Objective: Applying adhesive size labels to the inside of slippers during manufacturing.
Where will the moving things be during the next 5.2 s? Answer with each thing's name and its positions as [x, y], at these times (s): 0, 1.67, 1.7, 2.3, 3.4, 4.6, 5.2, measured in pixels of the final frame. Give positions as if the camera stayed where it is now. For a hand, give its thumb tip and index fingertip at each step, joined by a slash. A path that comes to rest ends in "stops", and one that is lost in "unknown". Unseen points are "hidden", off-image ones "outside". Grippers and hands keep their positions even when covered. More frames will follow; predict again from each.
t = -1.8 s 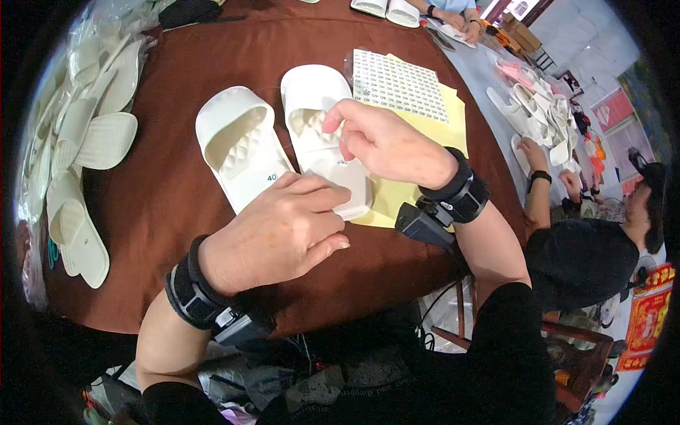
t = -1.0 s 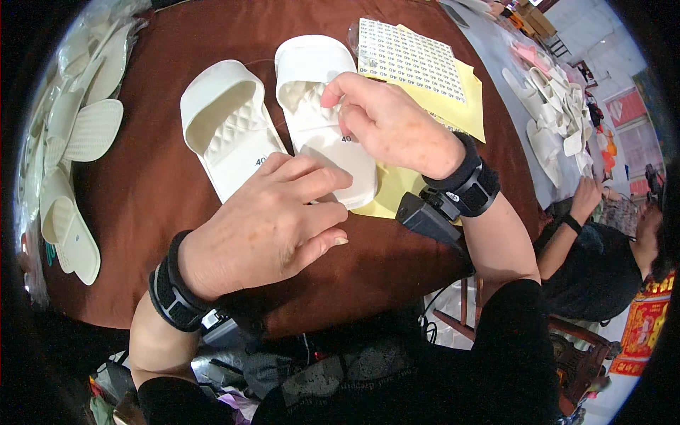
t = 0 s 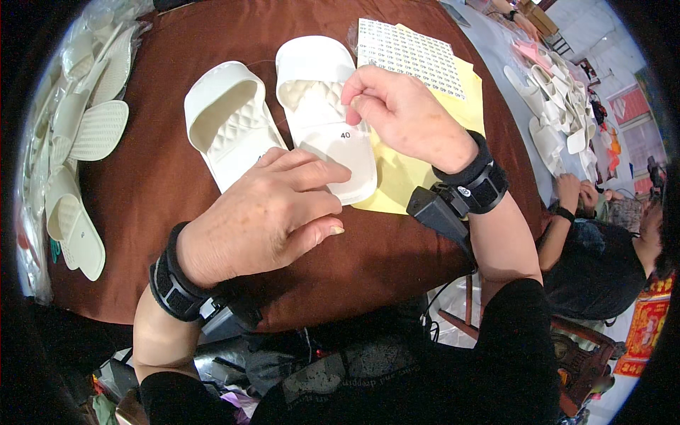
white slipper: [234, 125] [254, 131] [256, 130] [271, 125] [213, 84] hidden hidden
white slipper: [322, 119] [345, 90] [347, 89] [311, 72] [295, 81] hidden hidden
pink slipper: hidden [126, 121] [126, 121] [126, 121] [126, 121] [129, 94] [244, 47]
pink slipper: hidden [166, 65] [166, 65] [166, 65] [166, 65] [166, 65] [324, 67]
left hand: [331, 230]/[330, 214] [212, 99]/[198, 74] [212, 97]/[198, 73] [213, 89]/[196, 75] [207, 91]/[184, 58] [159, 100]/[152, 102] [186, 76]/[204, 60]
right hand: [357, 101]/[346, 103] [384, 65]/[378, 25] [383, 66]/[378, 27] [334, 97]/[330, 55] [314, 114]/[291, 101] [448, 27]/[422, 26] [398, 45]/[376, 44]

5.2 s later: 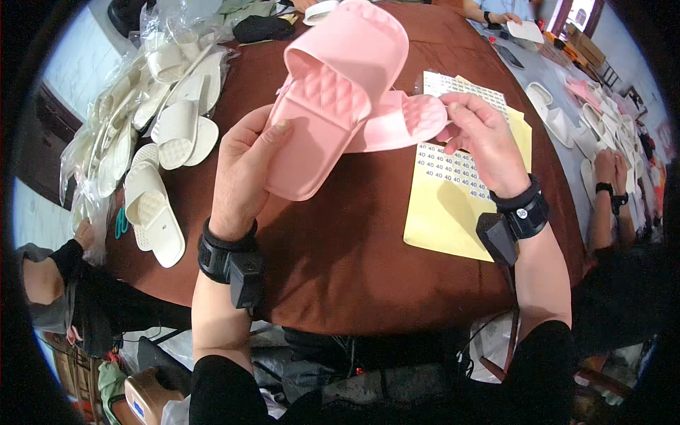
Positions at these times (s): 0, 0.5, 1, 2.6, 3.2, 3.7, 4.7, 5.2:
pink slipper: [331, 101] [358, 130] [395, 183] [371, 174] [375, 171] stops
pink slipper: [395, 120] [415, 133] [337, 132] [328, 124] [321, 141] stops
left hand: [287, 120]/[298, 107] [309, 132]/[322, 120] [296, 132]/[303, 126] [314, 160]/[314, 155] [316, 170]/[308, 175] [319, 171]/[311, 168] stops
right hand: [454, 105]/[437, 102] [443, 107]/[423, 107] [445, 118]/[430, 109] [405, 156]/[404, 114] [439, 152]/[429, 146] [433, 168]/[421, 153] [437, 169]/[426, 153] [437, 169]/[427, 154]

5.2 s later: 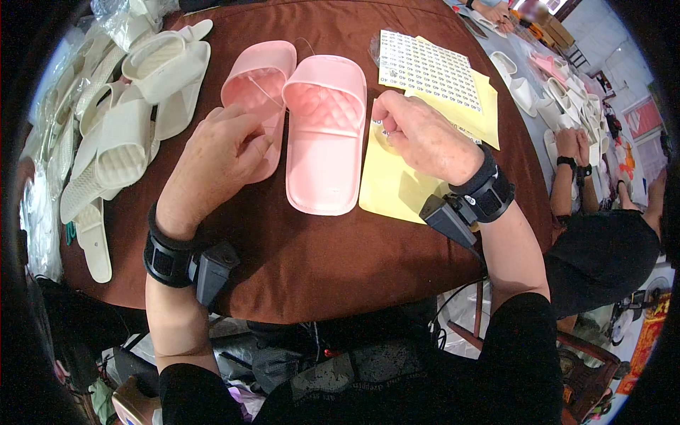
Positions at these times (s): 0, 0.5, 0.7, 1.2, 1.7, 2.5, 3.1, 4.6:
round size 40 sticker: hidden [378, 122] [379, 124] [380, 129] [381, 144] [336, 151] [336, 151] hidden
left hand: [259, 139]/[254, 139] [260, 139]/[254, 139] [259, 140]/[253, 140] [258, 139]/[253, 139] [260, 139]/[254, 138] [282, 142]/[286, 129] [302, 172]/[321, 154] [296, 175]/[313, 163]
right hand: [394, 131]/[384, 114] [395, 132]/[383, 115] [393, 132]/[384, 116] [393, 135]/[387, 122] [390, 138]/[378, 125] [362, 143]/[331, 125] [359, 145]/[328, 127] [361, 148]/[341, 141]

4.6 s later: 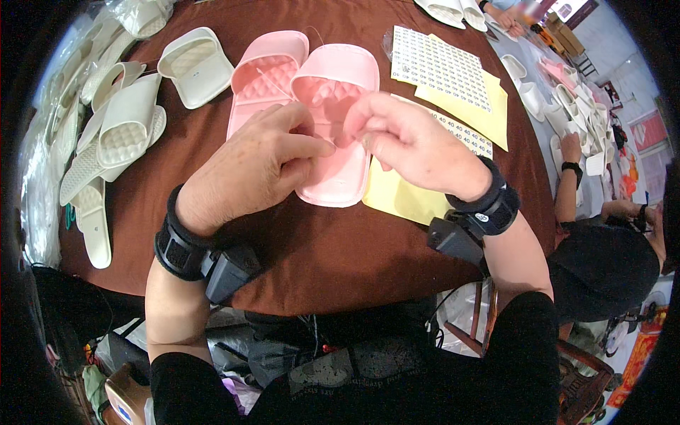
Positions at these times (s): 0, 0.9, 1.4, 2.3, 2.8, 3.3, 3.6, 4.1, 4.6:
pink slipper: [336, 124] [336, 124] [335, 122] [318, 102] [351, 82] [431, 55] [536, 54] [542, 115] [542, 115]
pink slipper: [265, 92] [265, 92] [268, 98] [252, 62] [270, 32] [360, 3] [542, 36] [533, 114] [533, 114]
cream slipper: [92, 221] [92, 221] [92, 221] [92, 221] [92, 221] [92, 221] [92, 221] [105, 200] [201, 131]
cream slipper: [129, 123] [129, 123] [129, 123] [129, 123] [129, 123] [129, 123] [129, 123] [129, 123] [285, 28]
cream slipper: [113, 89] [113, 89] [113, 89] [113, 89] [113, 89] [113, 89] [113, 89] [113, 89] [205, 17]
cream slipper: [197, 67] [197, 67] [197, 67] [197, 67] [197, 67] [197, 67] [197, 67] [197, 67] [320, 12]
round size 40 sticker: hidden [345, 142] [344, 140] [316, 114] [332, 109] hidden hidden hidden hidden
left hand: [305, 163]/[322, 152] [238, 90]/[234, 83] [245, 101]/[232, 86] [286, 107]/[246, 63] [302, 99]/[254, 38] [275, 68]/[253, 9] [74, 140]/[62, 132] [90, 158]/[95, 150] [196, 65]/[202, 71]
right hand: [371, 140]/[352, 132] [397, 101]/[380, 98] [373, 120]/[362, 103] [364, 132]/[348, 108] [387, 98]/[367, 83] [462, 61]/[446, 51] [536, 52]/[517, 44] [481, 46]/[463, 40] [442, 55]/[423, 51]

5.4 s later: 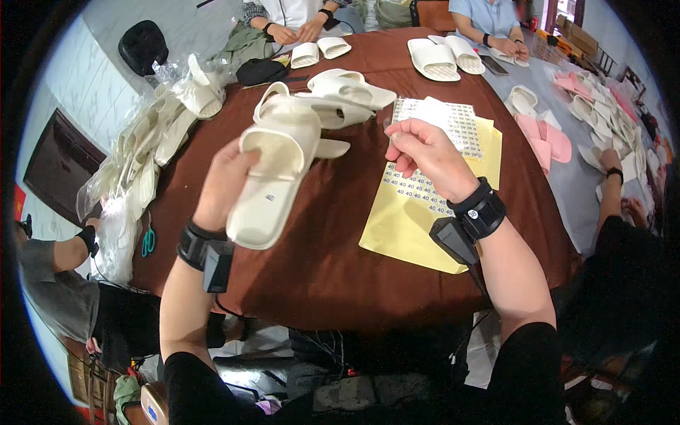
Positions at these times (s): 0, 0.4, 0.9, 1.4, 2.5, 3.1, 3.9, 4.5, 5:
cream slipper: [272, 175] [242, 118] [362, 169] [383, 190] [368, 182] [370, 190] [381, 211] [369, 219] [369, 223]
cream slipper: [313, 138] [267, 180] [280, 183] [302, 189] [297, 206] [305, 203] [311, 213] [313, 230] [319, 244]
cream slipper: [338, 109] [341, 116] [326, 131] [313, 144] stops
round size 40 sticker: [269, 198] [227, 151] [365, 207] [400, 217] [374, 209] [381, 216] [401, 228] [388, 237] [385, 237]
left hand: [257, 150]/[269, 141] [220, 81]/[239, 98] [336, 142]/[349, 134] [294, 171]/[299, 146] [291, 201]/[287, 173] [278, 212]/[277, 182] [304, 175]/[304, 154] [299, 186]/[301, 163] [324, 216]/[342, 206]
right hand: [395, 136]/[386, 136] [388, 140]/[381, 139] [389, 137]/[374, 112] [379, 157]/[382, 121] [375, 156]/[386, 123] [375, 161]/[376, 126] [384, 181]/[371, 153] [392, 188]/[385, 171] [392, 221]/[381, 214]

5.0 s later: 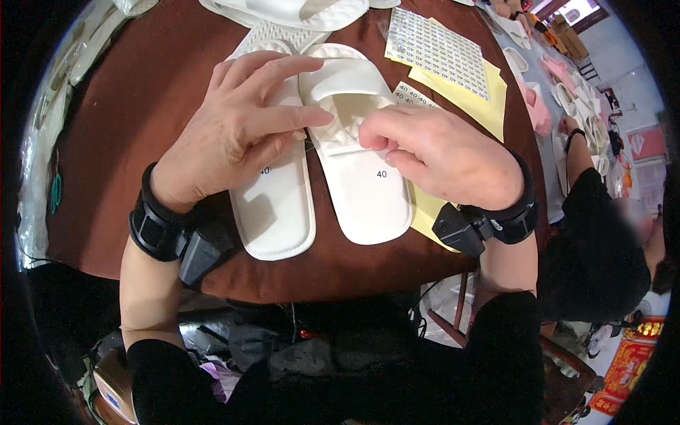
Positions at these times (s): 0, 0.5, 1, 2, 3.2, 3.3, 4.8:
left hand: [285, 132]/[319, 119] [301, 138]/[317, 126] unknown
right hand: [388, 151]/[376, 139] [397, 170]/[379, 148] [396, 178]/[381, 154] [394, 176]/[384, 150] [393, 167]/[379, 148] [392, 167]/[380, 149] [390, 168]/[388, 156]

